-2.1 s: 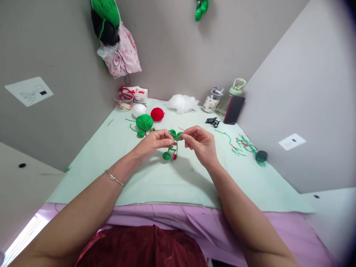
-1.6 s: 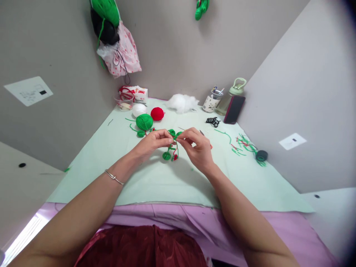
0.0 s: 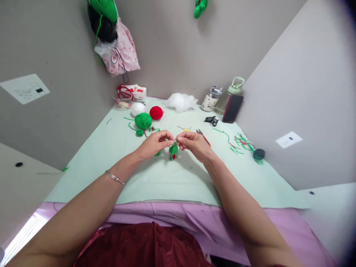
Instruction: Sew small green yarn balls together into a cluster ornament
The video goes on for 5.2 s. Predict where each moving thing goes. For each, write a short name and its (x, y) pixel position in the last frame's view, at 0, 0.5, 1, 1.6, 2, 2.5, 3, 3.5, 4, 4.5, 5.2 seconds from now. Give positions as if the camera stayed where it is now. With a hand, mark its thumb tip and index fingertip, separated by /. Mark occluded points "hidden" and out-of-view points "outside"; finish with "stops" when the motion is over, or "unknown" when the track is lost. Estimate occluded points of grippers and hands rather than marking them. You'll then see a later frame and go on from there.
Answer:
green yarn ball cluster ornament: (171, 150) (172, 153) (171, 159) (168, 146) (165, 144) (165, 143) (166, 143) (166, 145) (168, 146) (171, 149) (167, 145)
sewing needle: hidden (194, 128) (190, 128) (185, 128) (179, 133) (177, 136) (176, 136) (174, 138) (173, 139) stops
left hand: (176, 142)/(173, 143) (179, 144)/(174, 147) (181, 150)/(176, 154) (176, 137)/(175, 137) (173, 131)/(171, 136) (171, 128)/(173, 136) (171, 128)/(174, 135) (173, 130)/(172, 136) (175, 133)/(173, 138) (175, 137)/(174, 136) (173, 135)/(171, 133)
right hand: (178, 138)/(178, 141) (195, 124)/(194, 128) (197, 123)/(195, 129) (189, 130)/(188, 125) (183, 133)/(182, 133) (180, 137)/(178, 137) (180, 138)/(178, 137) (176, 139)/(176, 139) (172, 140)/(174, 140) (174, 138)/(176, 139) (172, 140)/(175, 142)

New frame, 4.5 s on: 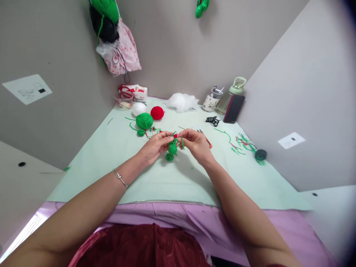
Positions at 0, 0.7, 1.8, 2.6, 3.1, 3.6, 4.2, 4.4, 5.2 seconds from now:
green yarn ball cluster ornament: (172, 149) (168, 146) (170, 150) (171, 151) (172, 152) (172, 153) (168, 150) (166, 145) (165, 144)
sewing needle: (174, 139) (173, 140) hidden hidden hidden hidden (211, 116) (190, 128) (177, 136)
left hand: (176, 138)/(175, 136) (174, 135)/(172, 133) (177, 140)/(174, 140) (179, 140)/(175, 142) (181, 143)/(178, 143) (183, 144)/(180, 150) (179, 136)/(174, 141) (174, 131)/(171, 135) (172, 131)/(168, 134)
right hand: (175, 138)/(177, 140) (173, 140)/(176, 142) (178, 140)/(177, 145) (177, 136)/(178, 141) (209, 115)/(211, 124) (211, 116)/(214, 123) (210, 117)/(209, 120) (193, 128)/(194, 129) (179, 138)/(178, 141)

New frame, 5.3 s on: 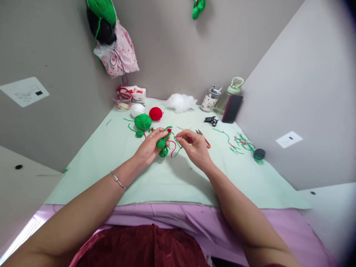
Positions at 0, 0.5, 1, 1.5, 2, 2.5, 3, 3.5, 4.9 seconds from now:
green yarn ball cluster ornament: (163, 145) (164, 146) (164, 146) (166, 149) (166, 152) (168, 155) (167, 155) (166, 156) (160, 142)
sewing needle: (175, 136) (175, 136) (174, 138) (181, 134) (188, 131) (194, 128) (184, 132) hidden (199, 117)
left hand: (170, 132)/(166, 135) (172, 135)/(168, 138) (175, 137)/(171, 139) (175, 137)/(173, 139) (179, 145)/(175, 149) (182, 149)/(177, 153) (181, 149)/(176, 153) (182, 152)/(176, 157) (172, 136)/(171, 134)
right hand: (177, 138)/(177, 141) (177, 138)/(177, 141) (175, 137)/(176, 141) (173, 139)/(174, 132) (178, 141)/(177, 142) (197, 123)/(194, 127) (185, 133)/(186, 136) (194, 123)/(198, 130) (200, 122)/(199, 123)

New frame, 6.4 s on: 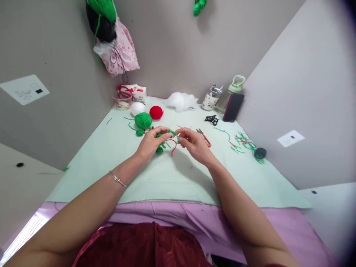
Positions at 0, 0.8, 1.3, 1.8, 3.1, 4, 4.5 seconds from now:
green yarn ball cluster ornament: (162, 144) (168, 149) (168, 149) (166, 149) (162, 149) (165, 150) (166, 148)
orange thread snips: (204, 138) (204, 138) (204, 138) (204, 138) hidden (197, 127) (182, 139)
sewing needle: (177, 135) (179, 141) (178, 139) (178, 136) hidden (186, 136) hidden
left hand: (173, 134)/(172, 133) (181, 146)/(178, 150) (180, 145)/(175, 151) (178, 142)/(173, 149) (174, 138)/(168, 141) (174, 138)/(176, 131) (175, 144)/(176, 127)
right hand: (177, 138)/(174, 137) (181, 140)/(181, 142) (179, 140)/(179, 142) (180, 135)/(180, 136) (201, 124)/(201, 126) (199, 127)/(195, 126) (182, 140)/(179, 142)

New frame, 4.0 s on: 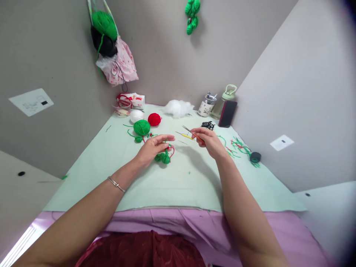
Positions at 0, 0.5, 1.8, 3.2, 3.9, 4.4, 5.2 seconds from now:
green yarn ball cluster ornament: (164, 156) (164, 154) (165, 150) (173, 146) (167, 163) stops
small green yarn ball: (139, 139) (139, 139) (139, 139) (139, 139) (139, 139) (138, 139) (151, 133)
orange thread snips: (193, 133) (179, 146) (180, 138) (207, 146) stops
sewing needle: (183, 142) hidden hidden hidden hidden hidden (176, 138)
left hand: (171, 145)/(173, 137) (173, 150)/(173, 133) (167, 138)/(168, 129) (166, 141)/(166, 133) (142, 126)/(144, 124) (142, 134)/(139, 135) (154, 128)/(153, 131)
right hand: (195, 134)/(191, 133) (179, 146)/(177, 148) (173, 145)/(181, 145) (176, 143)/(175, 148) (188, 141)/(185, 143) (186, 143)/(183, 144) (178, 138)/(178, 140)

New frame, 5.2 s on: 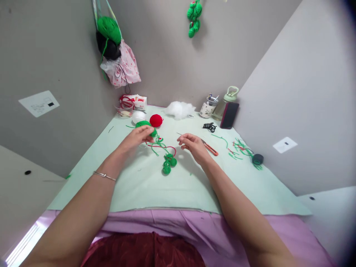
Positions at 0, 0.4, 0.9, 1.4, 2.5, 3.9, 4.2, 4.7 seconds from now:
small green yarn ball: (153, 133) (162, 135) (164, 137) (158, 146) (160, 155) (166, 160) stops
sewing needle: (178, 139) (177, 140) (177, 141) (176, 142) (169, 147) (172, 142) stops
left hand: (156, 129)/(155, 132) (164, 133)/(163, 133) (164, 134)/(163, 134) (165, 140)/(165, 139) (169, 139)/(171, 141) (172, 145)/(177, 137) (172, 146)/(176, 138) (171, 146)/(176, 141)
right hand: (180, 139)/(180, 141) (175, 149)/(175, 150) (175, 145)/(176, 147) (177, 142)/(177, 145) (172, 147)/(172, 149) (174, 144)/(172, 146) stops

